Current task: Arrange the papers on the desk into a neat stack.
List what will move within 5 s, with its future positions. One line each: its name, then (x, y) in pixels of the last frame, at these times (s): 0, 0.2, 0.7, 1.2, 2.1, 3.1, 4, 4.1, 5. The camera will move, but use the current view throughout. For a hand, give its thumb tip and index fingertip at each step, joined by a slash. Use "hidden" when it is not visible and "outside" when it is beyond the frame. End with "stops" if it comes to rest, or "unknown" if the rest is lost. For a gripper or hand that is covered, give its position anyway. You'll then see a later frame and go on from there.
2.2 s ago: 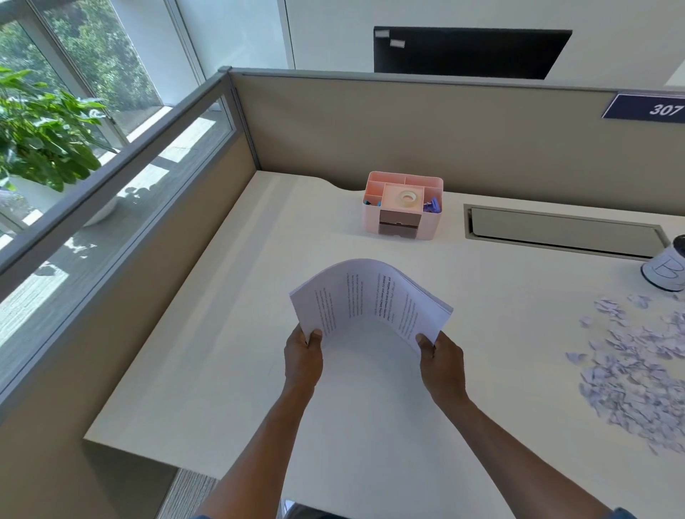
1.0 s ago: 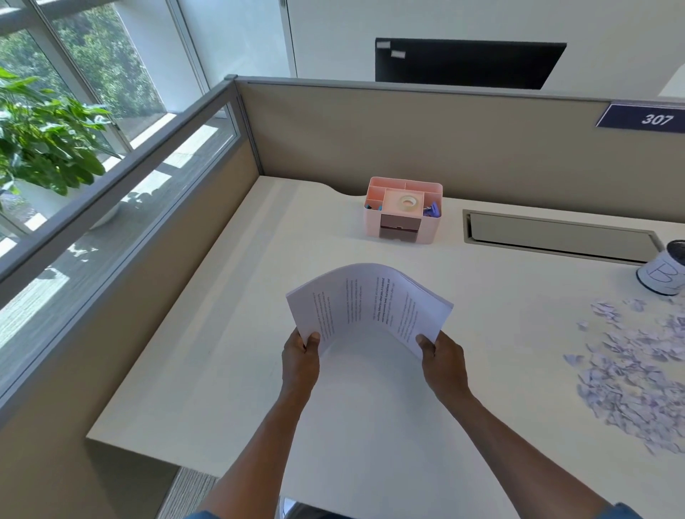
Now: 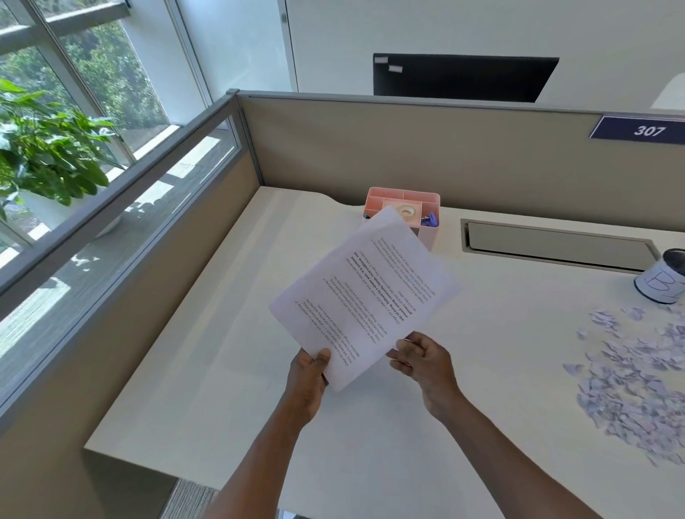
stack of printed papers: (364, 296) (373, 291) (402, 322) (382, 312) (380, 297) (379, 299) (380, 299) (380, 302) (379, 306)
left hand: (330, 352)/(328, 332) (340, 351)/(337, 332) (334, 355)/(336, 352) (341, 318)/(359, 326) (335, 325)/(339, 309) (333, 329)/(335, 310) (330, 333)/(334, 313) (329, 333)/(333, 313) (318, 311)/(327, 304)
right hand: (396, 344)/(399, 347) (398, 337)/(397, 343) (412, 313)/(408, 306) (419, 318)/(410, 310) (428, 323)/(433, 331) (431, 330)/(428, 337) (429, 334)/(427, 340) (429, 334)/(426, 338) (430, 279)/(436, 234)

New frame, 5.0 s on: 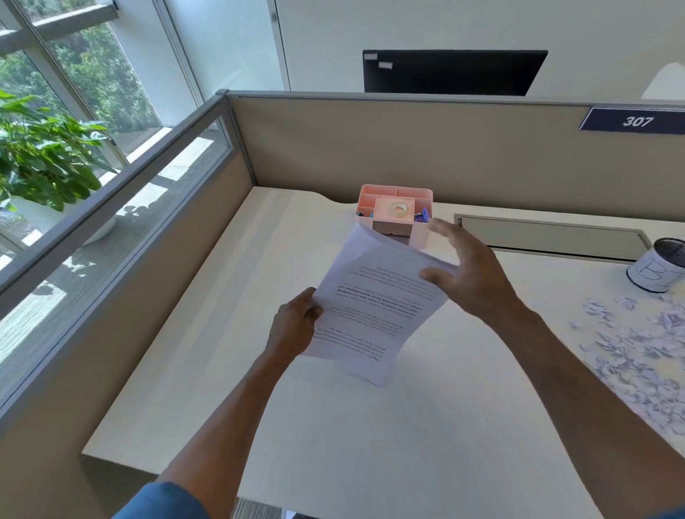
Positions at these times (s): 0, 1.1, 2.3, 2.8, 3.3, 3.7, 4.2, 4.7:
stack of printed papers: (372, 303) (377, 298) (371, 317) (370, 287) (329, 278) (312, 250) (322, 268) (300, 270)
left hand: (312, 309)/(321, 302) (319, 317)/(317, 313) (310, 325)/(273, 319) (342, 322)/(340, 311) (299, 302)/(298, 291) (276, 274)/(277, 267) (273, 286)/(280, 278) (261, 275)/(261, 279)
right hand: (422, 275)/(426, 229) (429, 314)/(433, 309) (421, 339)/(418, 330) (410, 339)/(411, 326) (403, 305)/(399, 294) (373, 283)/(370, 277) (365, 303)/(363, 298) (345, 291)/(343, 283)

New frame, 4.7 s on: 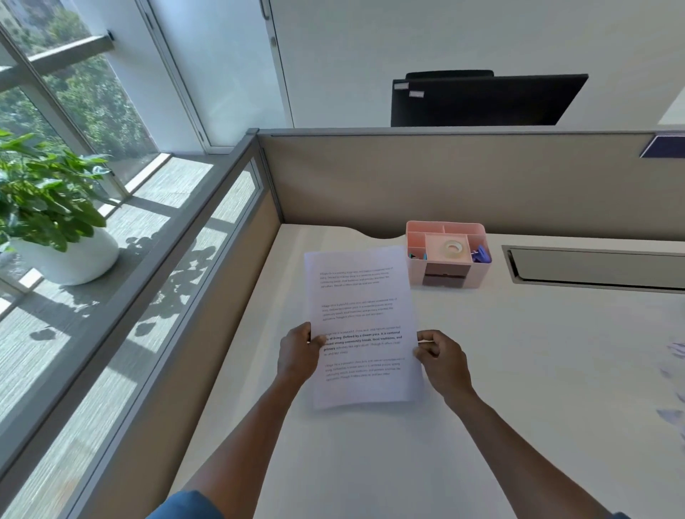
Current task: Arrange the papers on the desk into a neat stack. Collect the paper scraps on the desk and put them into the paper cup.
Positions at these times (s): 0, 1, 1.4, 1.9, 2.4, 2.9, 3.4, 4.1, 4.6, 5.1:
stack of printed papers: (361, 326) (358, 286) (359, 281) (359, 269) stops
left hand: (319, 336)/(319, 339) (316, 294)/(318, 289) (317, 290)/(320, 284) (316, 276)/(316, 278) (307, 279)/(314, 287) (291, 310)/(298, 309) (338, 390)/(346, 389) (535, 424)/(534, 401) (639, 421)/(618, 384) (670, 401)/(634, 365)
right hand: (417, 351)/(414, 341) (397, 296)/(394, 293) (391, 295)/(394, 292) (390, 279)/(392, 280) (393, 286)/(394, 284) (412, 316)/(408, 311) (461, 412)/(447, 402) (622, 494)/(600, 467) outside outside

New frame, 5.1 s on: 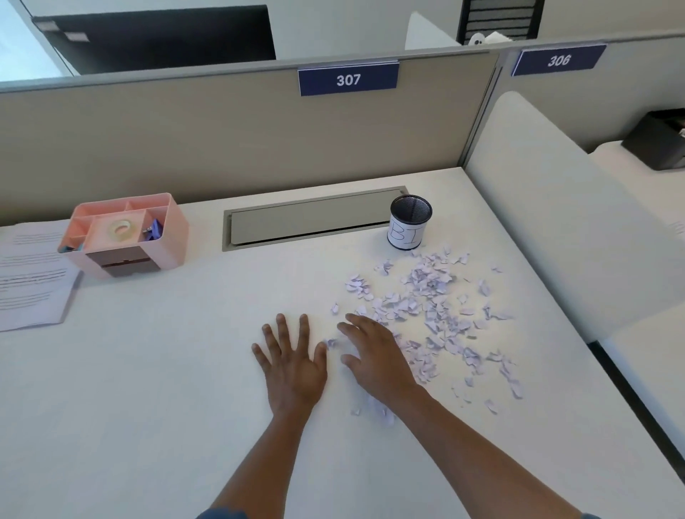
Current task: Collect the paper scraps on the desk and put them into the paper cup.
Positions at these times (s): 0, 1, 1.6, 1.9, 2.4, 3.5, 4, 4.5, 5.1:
pinch of paper scraps: hidden (344, 330) (402, 242) (414, 203) hidden hidden hidden hidden hidden
pinch of paper scraps: (359, 287) (359, 287) (359, 287) (359, 287) (359, 287) (351, 292) (377, 274) (413, 203) hidden
right hand: (342, 353)/(339, 322) (347, 336)/(344, 335) (399, 239)/(396, 232) (416, 197)/(413, 192) (426, 193)/(411, 183) (363, 293)/(352, 289) (378, 268)/(373, 266) (419, 197)/(412, 194) (364, 276)/(354, 268)

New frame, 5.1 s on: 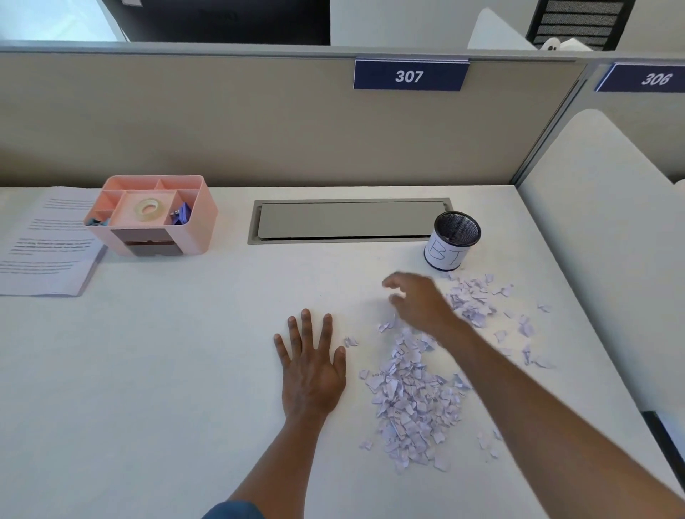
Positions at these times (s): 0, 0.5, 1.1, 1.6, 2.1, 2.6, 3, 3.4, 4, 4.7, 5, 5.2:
pinch of paper scraps: (350, 342) (359, 357) (372, 377) (433, 292) (453, 218) hidden hidden hidden hidden hidden hidden hidden
pinch of paper scraps: hidden hidden hidden hidden hidden (468, 293) (455, 295) (436, 314) (470, 220) hidden hidden hidden
right hand: (395, 297)/(384, 285) (356, 360)/(345, 344) (383, 377)/(372, 374) (427, 294)/(425, 292) (454, 221)/(452, 215) (492, 250)/(488, 246) (450, 292)/(458, 283) (448, 320)/(433, 312) (469, 225)/(465, 218) (491, 226)/(480, 221) (472, 281)/(472, 267) (461, 288)/(455, 274)

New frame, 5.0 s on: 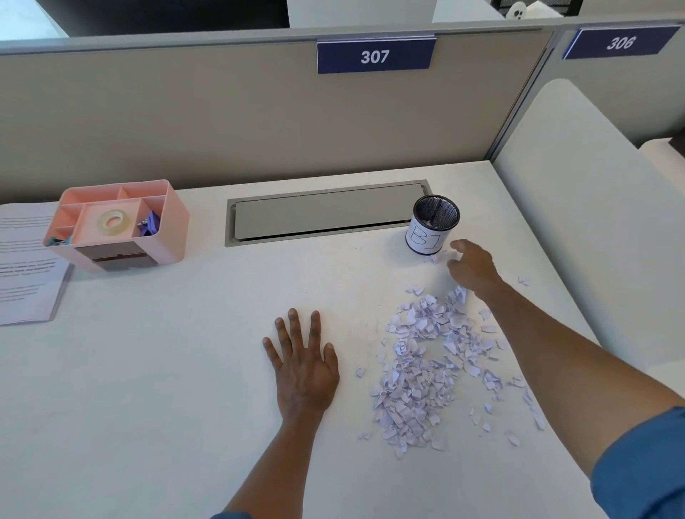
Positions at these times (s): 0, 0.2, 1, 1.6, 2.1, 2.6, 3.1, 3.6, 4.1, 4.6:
pinch of paper scraps: hidden (416, 313) (407, 327) (434, 233) (434, 206) hidden hidden hidden hidden hidden
pinch of paper scraps: hidden hidden hidden hidden hidden (394, 350) (387, 348) (379, 345) (374, 350) (415, 285)
right hand: (454, 264)/(454, 248) (444, 271)/(438, 258) (414, 332)/(408, 326) (439, 229)/(432, 224) (441, 200)/(435, 199) (423, 242)/(410, 238) (376, 364)/(372, 336) (390, 350)/(376, 325) (385, 361)/(372, 345) (408, 288)/(409, 280)

